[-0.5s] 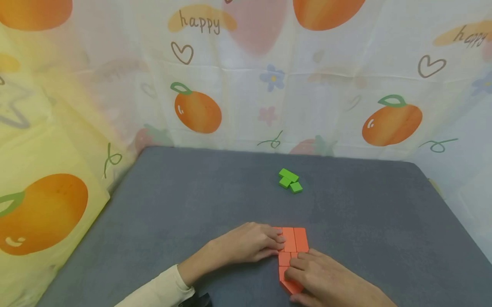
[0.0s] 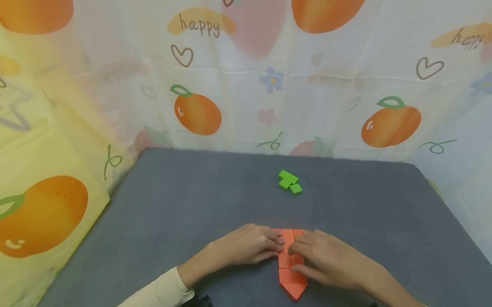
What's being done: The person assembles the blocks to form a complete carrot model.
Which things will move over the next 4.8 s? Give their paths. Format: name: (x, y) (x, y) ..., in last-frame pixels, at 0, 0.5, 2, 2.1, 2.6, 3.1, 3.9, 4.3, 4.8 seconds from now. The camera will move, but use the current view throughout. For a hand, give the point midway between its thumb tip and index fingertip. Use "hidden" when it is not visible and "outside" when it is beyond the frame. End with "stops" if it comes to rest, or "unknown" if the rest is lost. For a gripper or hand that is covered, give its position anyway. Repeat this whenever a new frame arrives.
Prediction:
green rectangular block: (288, 177) (288, 176) (305, 188) (297, 198) (286, 218) (286, 222) stops
right hand: (286, 260) (293, 182) (305, 192) (297, 201) (280, 218) (278, 222) (278, 224) (279, 218) (293, 193)

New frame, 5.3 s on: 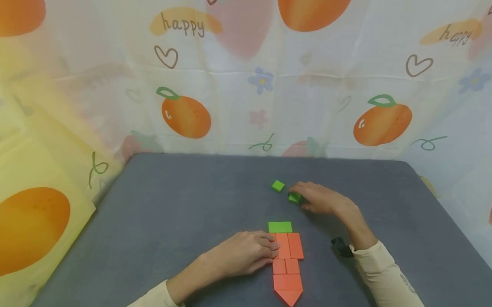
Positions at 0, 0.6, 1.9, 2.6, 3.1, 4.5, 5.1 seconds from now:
small green square block: (294, 197) (298, 211) (294, 218) stops
left hand: (270, 259) (270, 259) (270, 258) (269, 260) (268, 260) (273, 204) (271, 187)
right hand: (291, 201) (291, 212) (286, 221) (290, 237) (291, 252) stops

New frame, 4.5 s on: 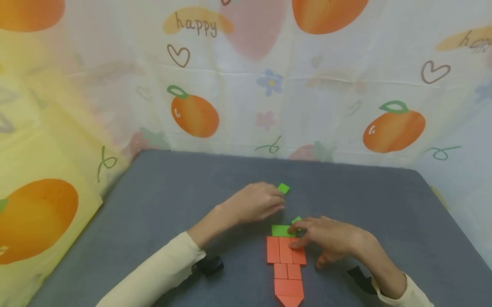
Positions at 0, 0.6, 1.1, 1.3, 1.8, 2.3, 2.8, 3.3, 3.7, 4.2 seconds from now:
small green square block: (284, 188) (281, 188) (264, 210) (267, 219) stops
left hand: (279, 207) (277, 189) (260, 211) (264, 221) (267, 223) (268, 223) (268, 224) (268, 223) (270, 222) (225, 178)
right hand: (296, 259) (296, 258) (297, 258) (296, 258) (296, 258) (296, 255) (294, 245) (300, 233) (301, 232) (335, 181)

